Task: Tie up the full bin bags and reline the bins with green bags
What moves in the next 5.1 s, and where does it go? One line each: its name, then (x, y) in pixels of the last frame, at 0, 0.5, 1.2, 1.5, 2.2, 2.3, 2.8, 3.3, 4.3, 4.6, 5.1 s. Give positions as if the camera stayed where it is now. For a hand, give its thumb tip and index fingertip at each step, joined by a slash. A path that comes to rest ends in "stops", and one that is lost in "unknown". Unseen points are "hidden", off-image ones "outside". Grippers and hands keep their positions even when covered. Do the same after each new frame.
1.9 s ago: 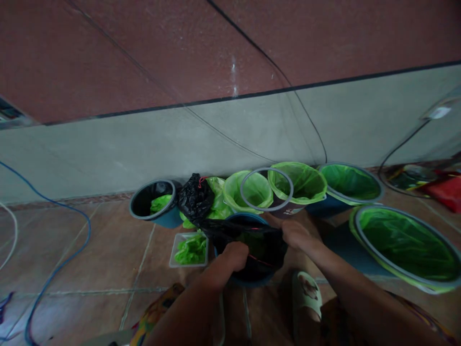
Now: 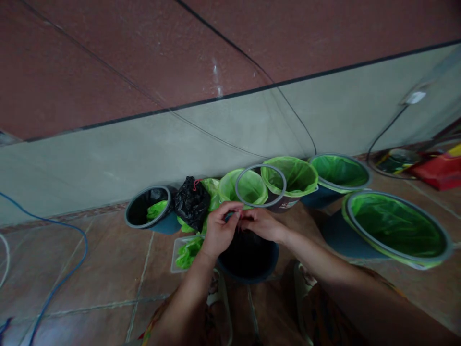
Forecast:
black bin bag with red drawstring: (246, 250) (251, 248) (251, 248) (252, 248) (252, 250) (252, 250) (249, 250) (252, 251) (255, 245) stops
left hand: (238, 213)/(242, 205) (247, 223)/(253, 225) (240, 220)/(246, 222) (245, 222)/(250, 227) (254, 225)/(257, 239) (252, 225)/(255, 237) (245, 224)/(249, 227) (245, 231)/(252, 233) (244, 219)/(245, 222) (246, 219)/(246, 224) (241, 226)/(244, 231)
right hand: (235, 225)/(240, 229) (251, 199)/(246, 202) (253, 223)/(257, 232) (245, 223)/(258, 234) (249, 205)/(249, 213) (245, 224)/(247, 223) (251, 234)/(255, 234) (252, 225)/(240, 227) (247, 211)/(247, 217) (246, 205)/(250, 215) (250, 216)/(261, 226)

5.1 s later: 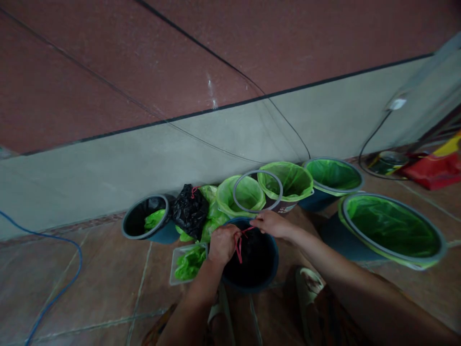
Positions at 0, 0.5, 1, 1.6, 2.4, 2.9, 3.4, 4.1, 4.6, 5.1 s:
black bin bag with red drawstring: (251, 254) (248, 256) (249, 259) (251, 259) (252, 258) (251, 259) (247, 255) (246, 260) (224, 239) (192, 205)
left hand: (239, 233)/(243, 238) (233, 247)/(232, 252) (251, 245)/(250, 242) (246, 237)/(248, 236) (239, 234)/(247, 230) (241, 237)/(243, 236) (235, 253)/(231, 233) (243, 242)/(247, 249) (199, 204)/(202, 201) (193, 225)/(186, 213)

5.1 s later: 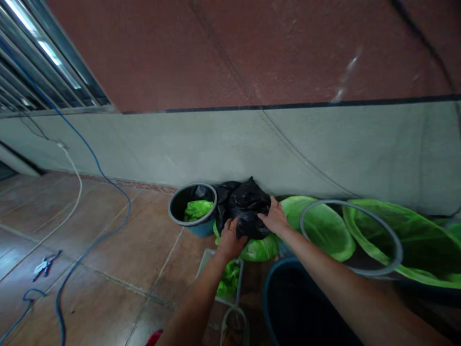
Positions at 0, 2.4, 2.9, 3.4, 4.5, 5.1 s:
green bin bag: (229, 279) (336, 276) outside outside outside outside
left hand: (244, 237)/(238, 217) (275, 236)/(277, 246) (315, 265)/(314, 265) (356, 269)/(329, 247) (295, 273)/(302, 275) (366, 308)/(376, 308)
right hand: (258, 213)/(267, 197) outside/(386, 345) unknown

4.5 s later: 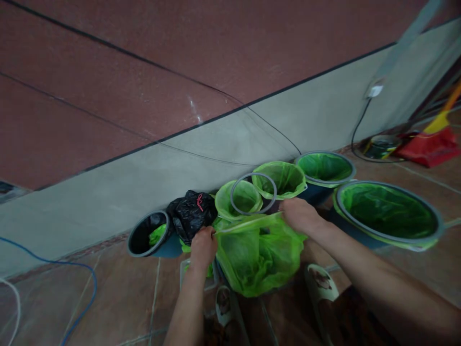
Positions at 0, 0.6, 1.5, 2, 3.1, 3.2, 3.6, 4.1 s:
green bin bag: (258, 254) (257, 268) (273, 266) (275, 278) (268, 275) (270, 273) (269, 250) (268, 245)
left hand: (212, 238)/(218, 237) (235, 233)/(241, 230) (227, 238)/(232, 237) (241, 238)/(241, 237) (234, 237)/(240, 236) (237, 237)/(243, 237) (235, 237)/(233, 246) (231, 238)/(235, 236)
right hand: (283, 213)/(281, 216) (249, 236)/(242, 225) (247, 237)/(240, 225) (250, 225)/(246, 228) (251, 231)/(242, 222) (246, 231)/(245, 234) (268, 201)/(265, 203) (278, 199)/(273, 198)

